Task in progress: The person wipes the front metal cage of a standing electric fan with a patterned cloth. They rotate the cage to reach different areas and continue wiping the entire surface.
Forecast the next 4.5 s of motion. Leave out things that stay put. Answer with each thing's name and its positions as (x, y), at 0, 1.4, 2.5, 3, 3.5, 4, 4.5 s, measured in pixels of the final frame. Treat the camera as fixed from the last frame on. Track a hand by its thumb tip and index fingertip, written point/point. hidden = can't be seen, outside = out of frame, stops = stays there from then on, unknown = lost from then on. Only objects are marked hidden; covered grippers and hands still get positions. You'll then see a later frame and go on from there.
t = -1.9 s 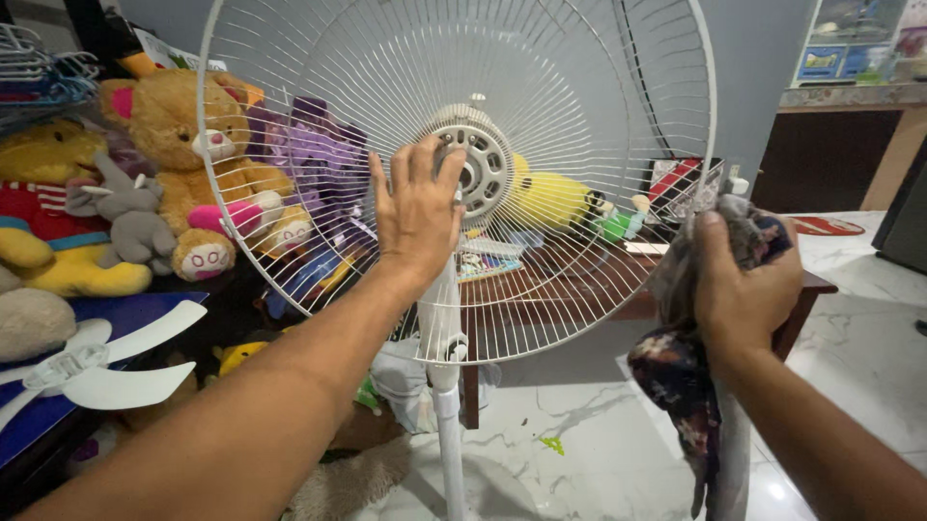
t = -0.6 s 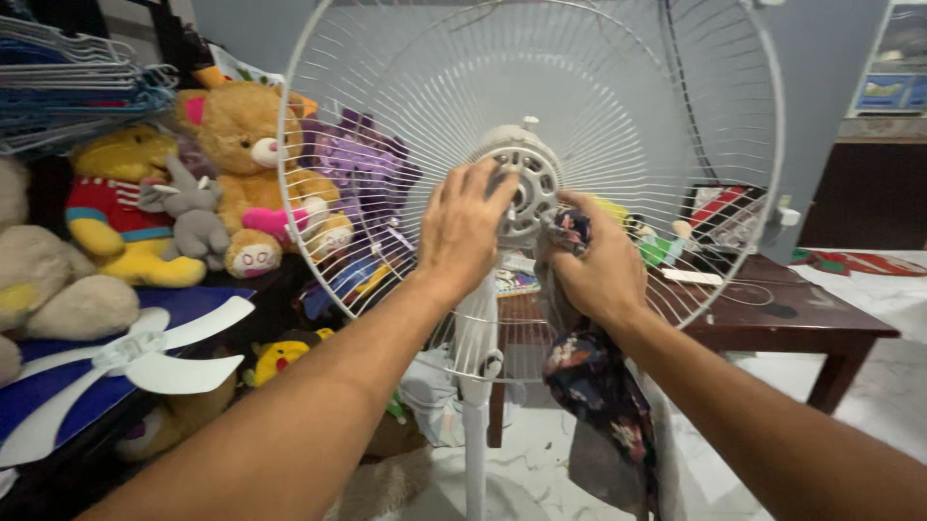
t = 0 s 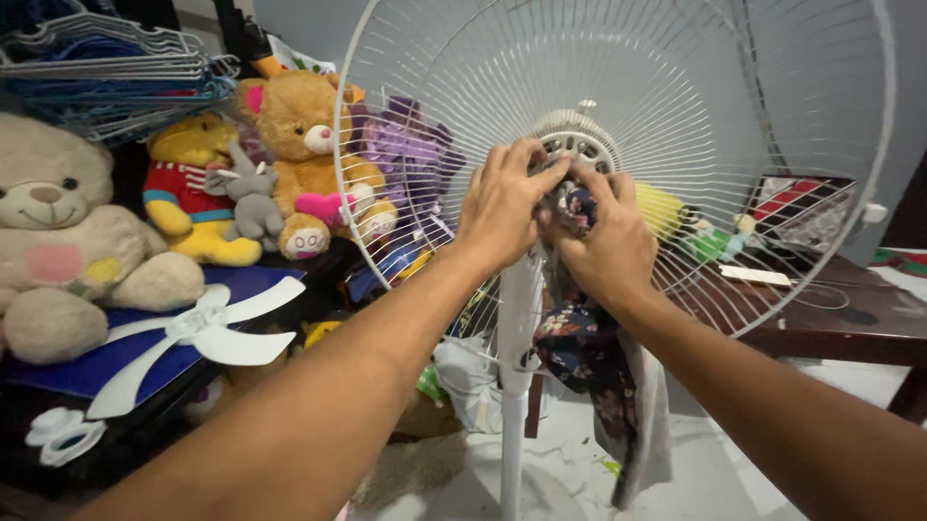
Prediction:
dark floral and grey cloth: (591, 333) (561, 339) (417, 413) (423, 419) (432, 422) (509, 395) (587, 412)
white plastic ring nut: (74, 443) (74, 443) (74, 443) (74, 443) (259, 305) (390, 261) (517, 262)
left hand: (540, 217)/(568, 162) (511, 249)/(541, 185) (339, 304)/(339, 251) (295, 361)/(286, 318) (296, 315)/(281, 303) (489, 237)/(459, 238) (495, 225)/(534, 226)
right hand: (544, 220)/(575, 169) (541, 210)/(585, 177) (363, 300)/(393, 277) (369, 310)/(399, 282) (394, 304)/(418, 285) (515, 261)/(534, 250) (603, 280)/(598, 282)

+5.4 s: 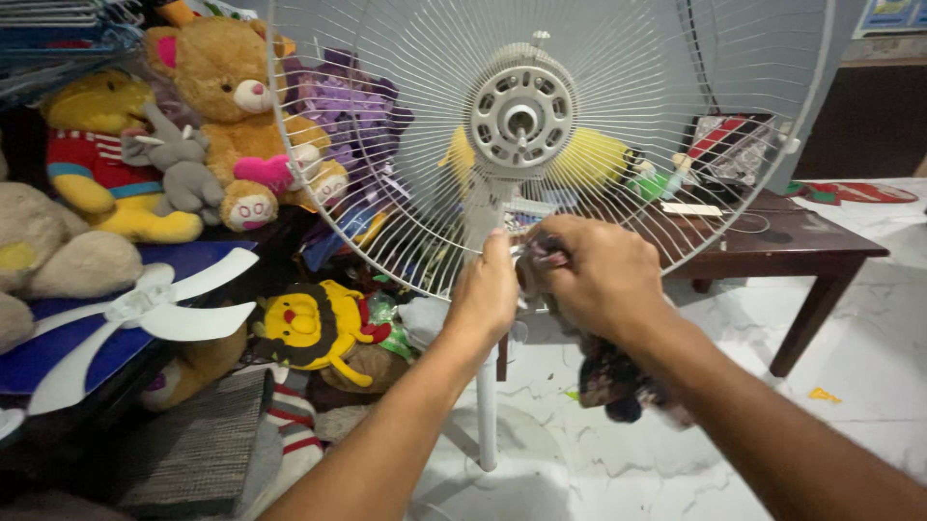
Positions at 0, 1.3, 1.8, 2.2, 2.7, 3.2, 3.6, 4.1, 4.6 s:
dark floral and grey cloth: (601, 347) (596, 381) (601, 358) (584, 380) (548, 362) (587, 360) (622, 310) (553, 370) (576, 310)
white plastic ring nut: (514, 256) (518, 257) (502, 231) (486, 232) (487, 221) (507, 233) (508, 219) (508, 200) (493, 168)
left hand: (496, 227)/(511, 270) (506, 210)/(542, 240) (493, 213)/(539, 238) (474, 191)/(516, 223) (471, 186)/(509, 200) (504, 203)/(516, 201) (518, 233)/(525, 260) (509, 175)/(512, 162) (487, 132)/(476, 149)
right hand: (545, 264)/(535, 244) (524, 281)/(524, 264) (532, 233)/(534, 213) (529, 255)/(540, 235) (530, 241)/(540, 235) (522, 243)/(527, 233) (544, 268)/(548, 237) (525, 223)/(501, 234) (534, 217)/(537, 182)

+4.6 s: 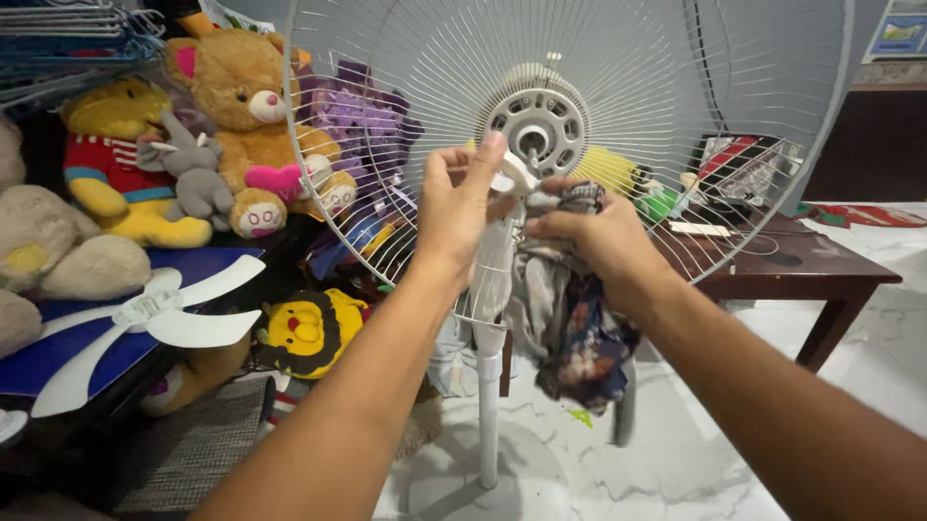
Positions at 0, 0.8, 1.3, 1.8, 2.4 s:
dark floral and grey cloth: (577, 316) (562, 303) (581, 330) (582, 327) (578, 313)
white plastic ring nut: (513, 175) (521, 147) (516, 194) (519, 152) (521, 148)
left hand: (492, 139)/(480, 156) (494, 144)/(492, 149) (497, 181)/(495, 179) (504, 162)/(494, 144) (495, 154)/(487, 139)
right hand: (537, 223)/(540, 189) (541, 169)/(539, 172) (542, 232)/(543, 189) (550, 192)/(551, 182) (547, 166)/(555, 162)

